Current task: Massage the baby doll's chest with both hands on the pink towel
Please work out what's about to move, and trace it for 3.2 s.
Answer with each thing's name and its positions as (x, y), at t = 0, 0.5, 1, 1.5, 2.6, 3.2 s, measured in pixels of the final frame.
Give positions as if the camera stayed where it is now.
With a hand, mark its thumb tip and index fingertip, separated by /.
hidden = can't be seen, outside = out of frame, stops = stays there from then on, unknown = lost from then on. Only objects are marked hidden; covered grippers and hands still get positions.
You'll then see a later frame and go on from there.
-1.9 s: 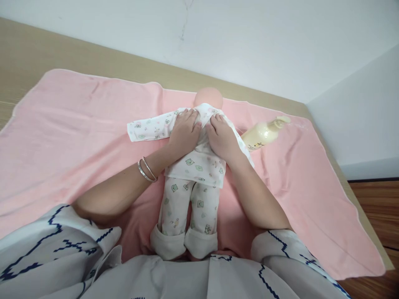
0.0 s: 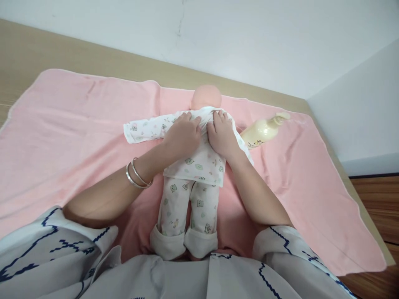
left hand: (198, 125)/(201, 125) (197, 122)/(198, 112) (196, 119)/(199, 115) (195, 119)/(194, 110) (194, 119)/(196, 112) (191, 120)/(195, 112)
right hand: (210, 122)/(210, 113) (205, 124)/(203, 117) (200, 134)/(203, 121) (206, 121)/(208, 109) (203, 128)/(204, 109) (207, 129)/(203, 103)

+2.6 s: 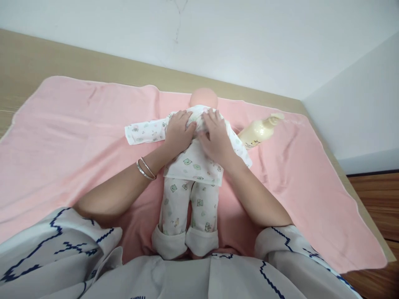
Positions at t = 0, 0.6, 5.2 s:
right hand: (201, 129)/(202, 111) (205, 130)/(201, 105) (96, 218)/(136, 94)

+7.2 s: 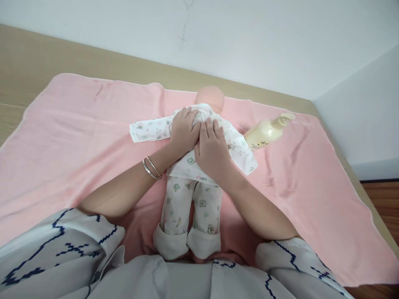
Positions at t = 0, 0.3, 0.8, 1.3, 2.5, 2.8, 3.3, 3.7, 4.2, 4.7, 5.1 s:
left hand: (196, 121)/(198, 111) (199, 121)/(198, 111) (200, 121)/(201, 114) (198, 119)/(199, 128) (204, 127)/(205, 133) (199, 123)/(202, 129) (200, 121)/(201, 112) (201, 121)/(201, 115) (202, 123)/(205, 124) (199, 120)/(198, 116) (200, 126)/(201, 132)
right hand: (199, 138)/(201, 120) (211, 122)/(215, 110) (208, 129)/(208, 117) (204, 133)/(211, 119) (213, 122)/(212, 116) (205, 132)/(210, 117) (210, 124)/(210, 116) (209, 124)/(211, 113) (209, 124)/(212, 112) (207, 130)/(206, 121) (208, 125)/(214, 111)

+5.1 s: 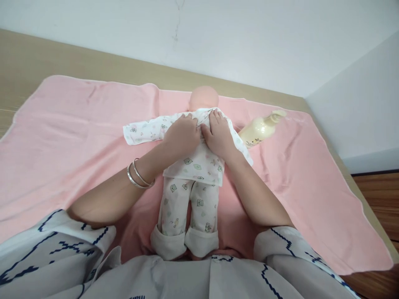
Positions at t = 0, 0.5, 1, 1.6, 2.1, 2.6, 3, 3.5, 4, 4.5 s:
left hand: (195, 125)/(196, 132) (192, 120)/(195, 124) (191, 120)/(197, 125) (193, 118)/(196, 113) (194, 118)/(196, 116) (194, 121)/(195, 125) (198, 123)/(199, 122) (192, 118)/(192, 115) (194, 119)/(197, 130) (191, 117)/(195, 115)
right hand: (203, 124)/(209, 110) (200, 128)/(199, 118) (199, 130)/(203, 116) (203, 122)/(209, 110) (203, 123)/(208, 111) (199, 131)/(204, 120) (204, 122)/(210, 110) (198, 133)/(199, 119) (203, 126)/(208, 113) (205, 123)/(206, 111)

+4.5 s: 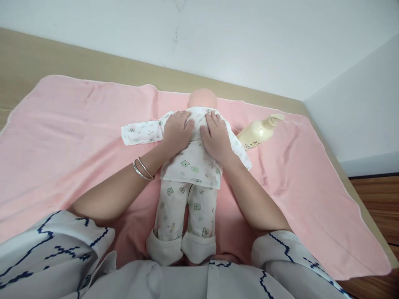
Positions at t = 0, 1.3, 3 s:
left hand: (189, 119)/(193, 116) (190, 119)/(194, 117) (265, 96)/(278, 94)
right hand: (203, 125)/(205, 113) (203, 130)/(196, 109) (263, 100)/(248, 114)

